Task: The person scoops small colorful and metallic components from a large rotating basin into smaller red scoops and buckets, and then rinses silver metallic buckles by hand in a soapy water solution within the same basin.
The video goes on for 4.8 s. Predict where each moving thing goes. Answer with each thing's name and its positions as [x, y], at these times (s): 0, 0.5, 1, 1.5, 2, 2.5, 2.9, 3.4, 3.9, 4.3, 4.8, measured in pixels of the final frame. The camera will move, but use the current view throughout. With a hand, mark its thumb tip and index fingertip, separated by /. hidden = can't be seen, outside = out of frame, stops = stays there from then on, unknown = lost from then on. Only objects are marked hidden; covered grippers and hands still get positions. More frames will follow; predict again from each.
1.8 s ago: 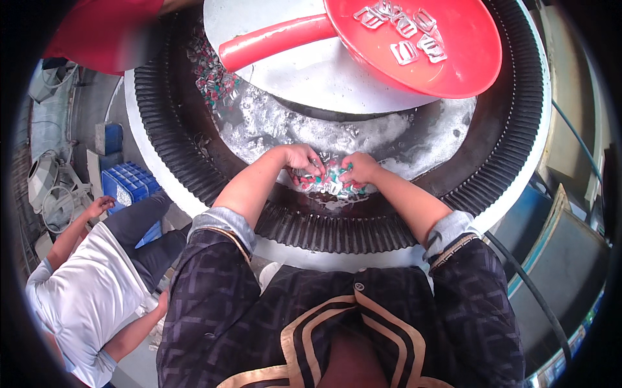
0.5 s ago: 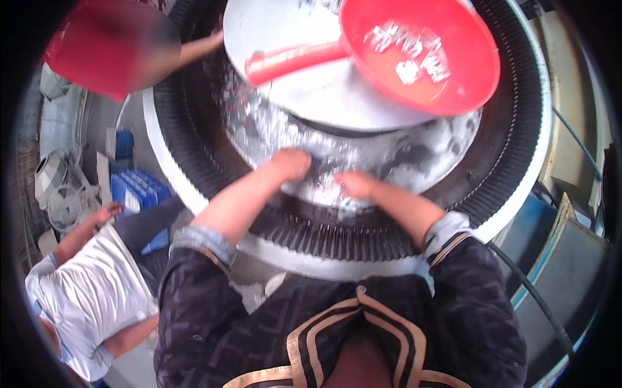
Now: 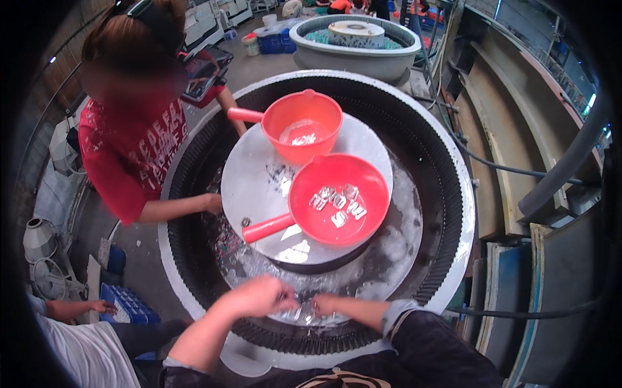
handful of silver buckles: [313, 310] [358, 240] [340, 205] [340, 205] hidden hidden hidden hidden hidden hidden hidden
handful of silver buckles: [285, 299] [325, 196] [325, 207] [325, 207] hidden hidden hidden hidden hidden hidden hidden
few silver buckles: hidden hidden hidden hidden hidden hidden hidden [331, 328] [318, 314] [326, 215] hidden
left hand: [293, 307]/[285, 303] [326, 199]/[322, 199] [285, 309]/[286, 306] [294, 324]/[293, 318] [303, 325]/[303, 317] [320, 315]/[333, 307] [315, 320]/[321, 314] [334, 330]/[330, 324] [316, 313]/[324, 312] [322, 211]/[325, 204] [333, 318]/[345, 303]
right hand: [318, 315]/[317, 309] [347, 243]/[352, 235] [370, 260]/[372, 256] [314, 324]/[311, 319] [347, 294]/[345, 286] [347, 299]/[346, 297] [344, 323]/[344, 316] [356, 295]/[359, 295] [368, 238]/[364, 234] [398, 188]/[398, 181] [362, 304]/[355, 295]

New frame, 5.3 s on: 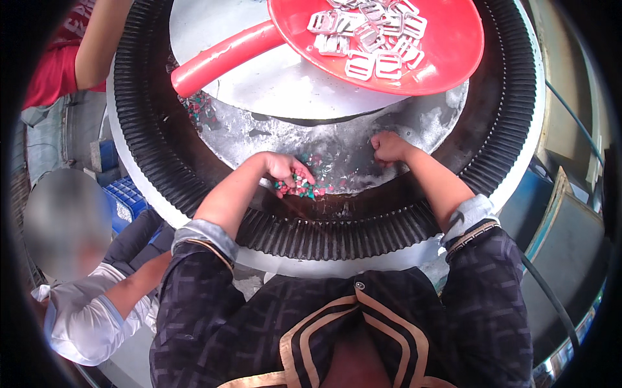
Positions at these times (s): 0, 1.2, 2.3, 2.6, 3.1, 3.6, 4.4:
few silver buckles: hidden hidden [332, 155] [334, 162] [337, 173] [339, 184] [385, 23]
left hand: [295, 191]/[311, 185] [337, 189]/[344, 161] [338, 160]/[341, 159] [331, 187]/[336, 172] [353, 177]/[352, 171] [332, 183]/[345, 178] [391, 19]/outside
right hand: [378, 159]/[379, 154] [408, 129]/[400, 124] [389, 161]/[390, 157] [360, 166]/[365, 157] [370, 165]/[372, 160] [365, 179]/[366, 171] [371, 166]/[378, 164]

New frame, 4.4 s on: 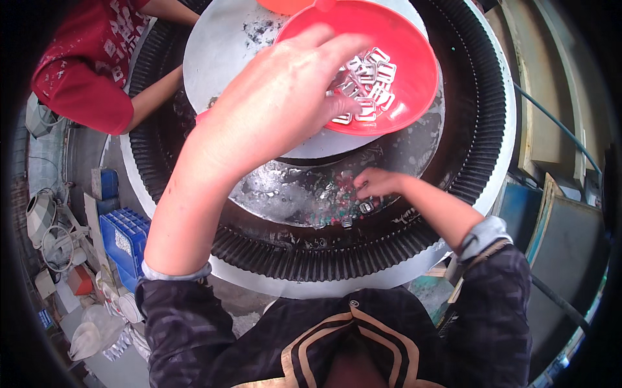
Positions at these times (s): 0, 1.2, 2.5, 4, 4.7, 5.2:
red plastic scoop: [364, 70] [364, 70] [364, 70] [364, 70] [364, 70] [456, 97]
few silver buckles: hidden hidden [336, 216] [306, 208] [340, 77] hidden
left hand: [353, 81]/[364, 59] [314, 223]/[309, 218] [322, 214]/[336, 209] [299, 213]/[304, 208] [319, 80]/[338, 32] [330, 209]/[311, 191]
right hand: [359, 199]/[365, 197] [366, 208]/[359, 204] [345, 207]/[344, 201] [350, 196]/[352, 188] [371, 45]/outside [503, 145]/[497, 131]

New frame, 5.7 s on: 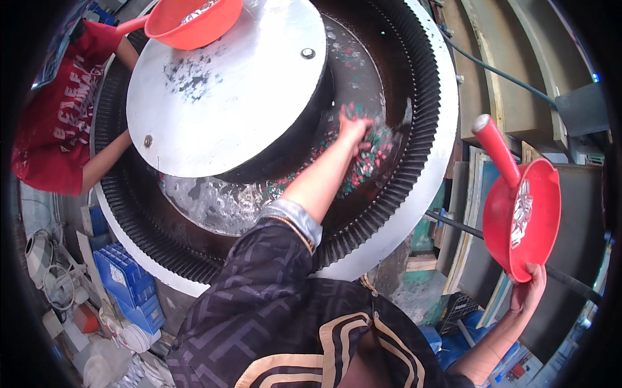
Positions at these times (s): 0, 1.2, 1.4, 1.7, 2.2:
red plastic scoop: [521, 215] [510, 236] [514, 221] [504, 204] [358, 124]
left hand: [370, 120]/[350, 112] [322, 165]/[322, 153] [232, 205]/[212, 194] [286, 220]/[270, 206] [265, 218]/[273, 214]
right hand: [529, 264]/[530, 249] [511, 273]/[512, 264] [515, 265]/[517, 254] [509, 256]/[509, 244] [442, 202]/[440, 177]

